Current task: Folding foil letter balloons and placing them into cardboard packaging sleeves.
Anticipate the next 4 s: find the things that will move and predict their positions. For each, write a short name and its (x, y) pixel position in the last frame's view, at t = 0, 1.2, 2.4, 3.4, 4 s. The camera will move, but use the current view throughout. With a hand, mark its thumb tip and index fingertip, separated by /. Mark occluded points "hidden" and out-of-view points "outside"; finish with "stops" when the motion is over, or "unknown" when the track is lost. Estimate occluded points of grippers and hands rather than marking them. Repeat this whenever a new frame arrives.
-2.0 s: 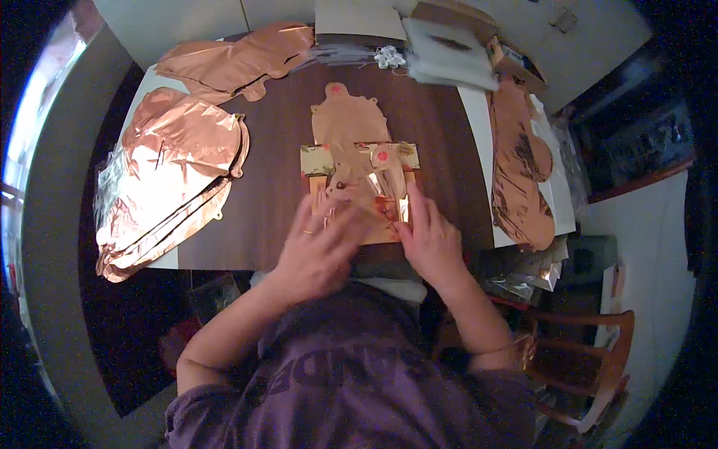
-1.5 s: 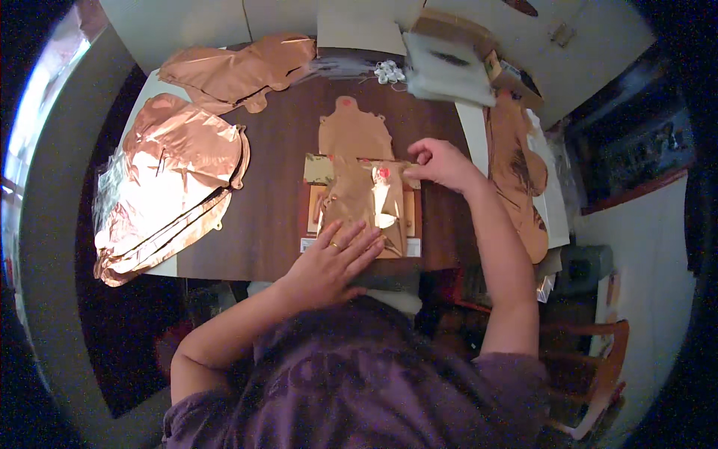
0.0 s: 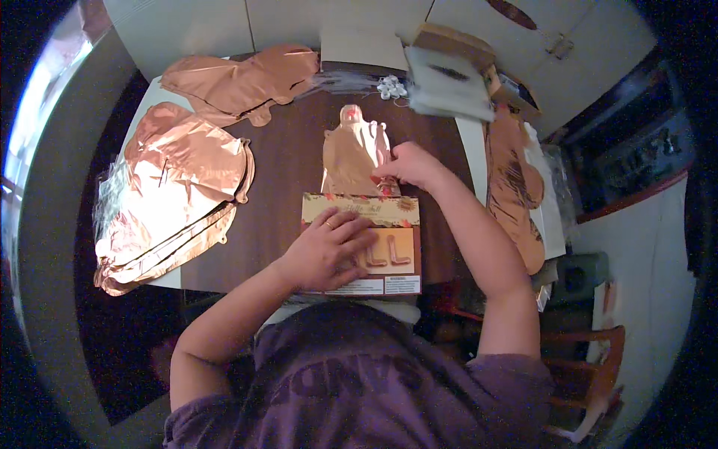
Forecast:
rose-gold foil letter balloon: (357, 163) (357, 247) (410, 228) (372, 229) (374, 233)
printed cardboard packaging card: (362, 244) (359, 257) (421, 244) (385, 243) (382, 249)
left hand: (362, 272)/(374, 233) (352, 275)/(359, 212) (380, 252)/(366, 202) (330, 259)/(339, 237) (332, 256)/(340, 237)
right hand: (378, 176)/(384, 173) (359, 251)/(372, 203) (418, 254)/(419, 237) (380, 289)/(365, 264) (414, 230)/(414, 235)

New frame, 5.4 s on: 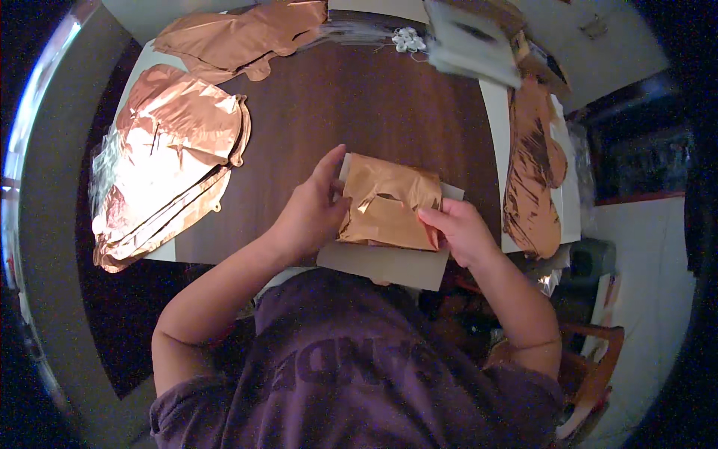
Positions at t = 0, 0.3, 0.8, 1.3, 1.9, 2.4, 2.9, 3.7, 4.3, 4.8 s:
left hand: (346, 201)/(337, 153) (345, 198)/(344, 143) (348, 201)/(348, 149) (343, 193)/(356, 166) (331, 210)/(346, 171) (345, 229)/(358, 193) (328, 232)/(346, 213) (362, 232)/(367, 174) (359, 234)/(362, 176) (357, 230)/(359, 174)
right hand: (418, 206)/(416, 215) (417, 215)/(412, 219) (418, 212)/(416, 217) (421, 215)/(417, 218) (415, 215)/(419, 219) (416, 218)/(420, 221) (415, 220)/(418, 223) (411, 240)/(415, 217) (363, 289)/(369, 248) (338, 291)/(350, 251)

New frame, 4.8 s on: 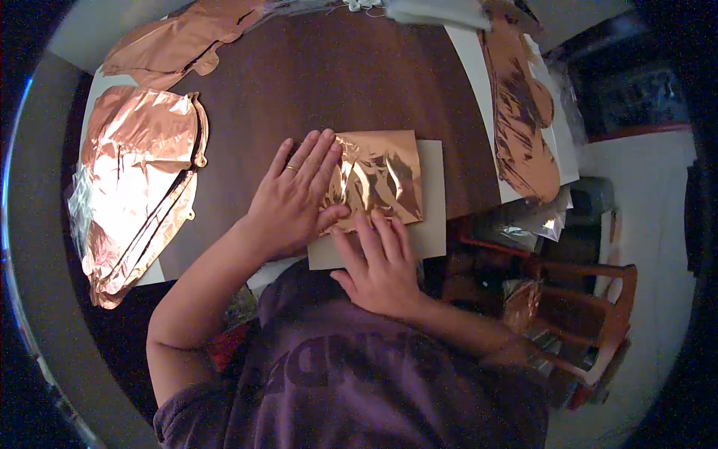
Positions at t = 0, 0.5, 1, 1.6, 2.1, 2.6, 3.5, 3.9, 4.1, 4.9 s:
rose-gold foil letter balloon: (374, 181) (375, 182) (375, 183) (376, 182) (378, 181) (377, 183) (382, 179) (373, 178) (375, 171) (370, 58)
printed cardboard packaging card: (377, 204) (377, 204) (377, 204) (377, 204) (377, 204) (377, 204) (377, 204) (377, 204) (377, 204) (369, 178)
left hand: (342, 206)/(332, 145) (348, 187)/(337, 139) (347, 190)/(340, 139) unknown
right hand: (336, 274)/(339, 230) (331, 273)/(333, 234) (388, 260)/(403, 218) (432, 212)/(433, 204) (417, 212)/(415, 212) (411, 224)/(419, 237) (423, 220)/(425, 217) (423, 214)/(426, 216) (427, 205)/(426, 211) (458, 58)/(462, 52)

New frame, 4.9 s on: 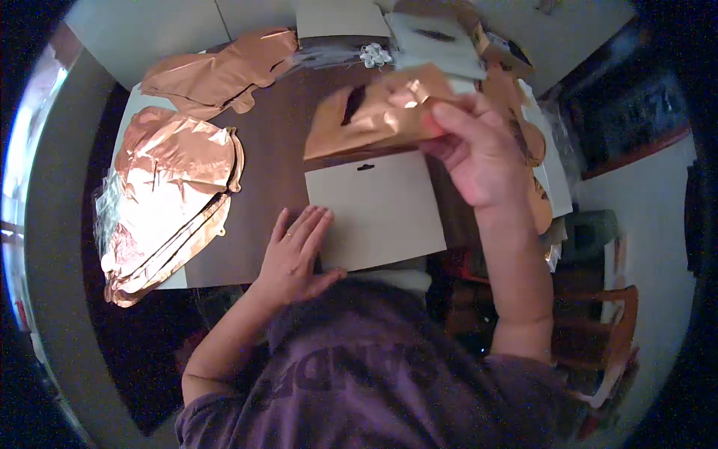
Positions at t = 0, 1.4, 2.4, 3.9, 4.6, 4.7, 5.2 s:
rose-gold foil letter balloon: (379, 114) (360, 179) (357, 177) (388, 187) (377, 192) (372, 192) (379, 189)
printed cardboard packaging card: (377, 211) (372, 188) stops
left hand: (339, 274)/(325, 210) (348, 252)/(342, 206) (331, 228)/(318, 197) (333, 230)/(327, 187) (344, 233)/(339, 191) (344, 236)/(338, 194) (357, 248)/(347, 204)
right hand: (443, 112)/(447, 107) (410, 241)/(417, 243) (416, 231)/(413, 234) (444, 189)/(427, 192) (409, 227)/(415, 230) (421, 222)/(432, 214) (411, 226)/(413, 194)

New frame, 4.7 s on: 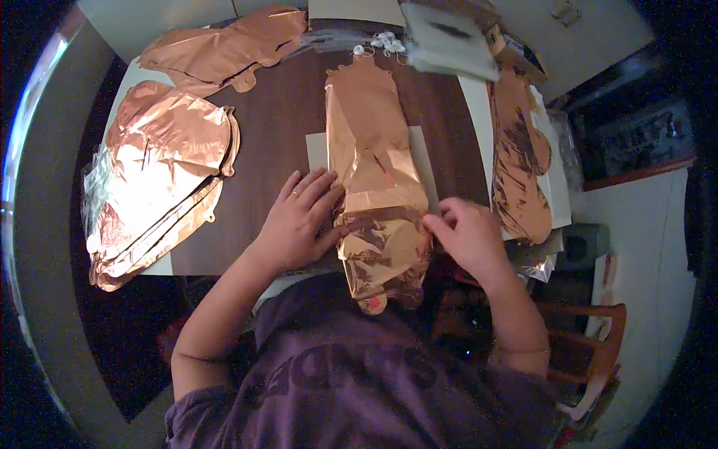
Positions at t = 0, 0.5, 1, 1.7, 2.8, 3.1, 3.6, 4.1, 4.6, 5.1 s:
rose-gold foil letter balloon: (376, 185) (384, 182) (383, 191) (379, 193) (376, 195) (377, 196) (379, 206) (377, 211) (376, 208) (378, 202)
left hand: (342, 229)/(340, 184) (355, 243)/(349, 195) (352, 250)/(350, 214) (341, 267)/(341, 231) (341, 272)/(353, 279) (345, 273)/(355, 279) (347, 283)/(354, 290) (347, 270)/(357, 279) (348, 272)/(357, 274) (350, 268)/(361, 275)
right hand: (424, 221)/(436, 214) (413, 225)/(418, 192) (411, 238)/(416, 205) (430, 254)/(440, 250) (411, 261)/(402, 264) (418, 255)/(409, 269) (425, 254)/(417, 268) (421, 254)/(412, 264) (422, 253)/(416, 258) (406, 262)/(406, 235)

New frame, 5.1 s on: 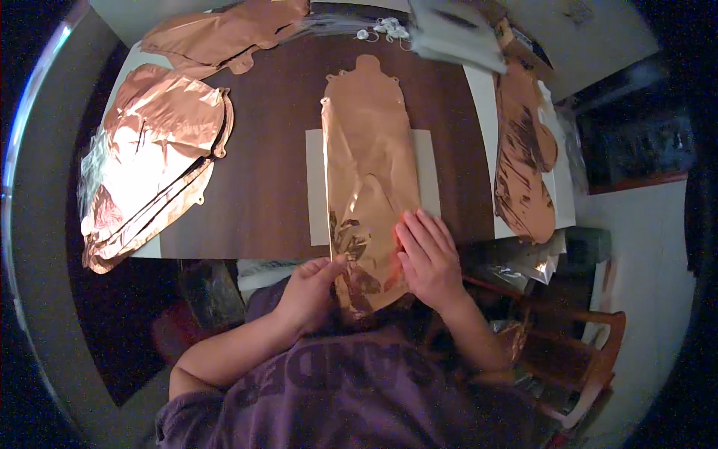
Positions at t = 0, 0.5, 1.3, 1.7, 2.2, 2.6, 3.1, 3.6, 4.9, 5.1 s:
rose-gold foil letter balloon: (371, 191) (375, 190) (374, 184) (372, 180) (369, 177) (368, 174) (369, 173) (367, 175) (360, 141) (366, 142)
left hand: (341, 259)/(352, 266) (337, 262)/(346, 268) (329, 270)/(329, 269) (316, 285)/(311, 263) (336, 270)/(349, 235) (325, 261)/(340, 237) (328, 254)/(338, 235) (316, 260)/(332, 246) (306, 227)/(323, 205) (308, 228)/(326, 207)
right hand: (399, 254)/(399, 225) (397, 252)/(401, 224) (399, 250)/(398, 223) (399, 248)/(396, 229) (397, 256)/(396, 233) (401, 252)/(401, 235) (402, 247)/(399, 229) (407, 253)/(397, 238) (410, 217)/(406, 199) (374, 240)/(371, 204)

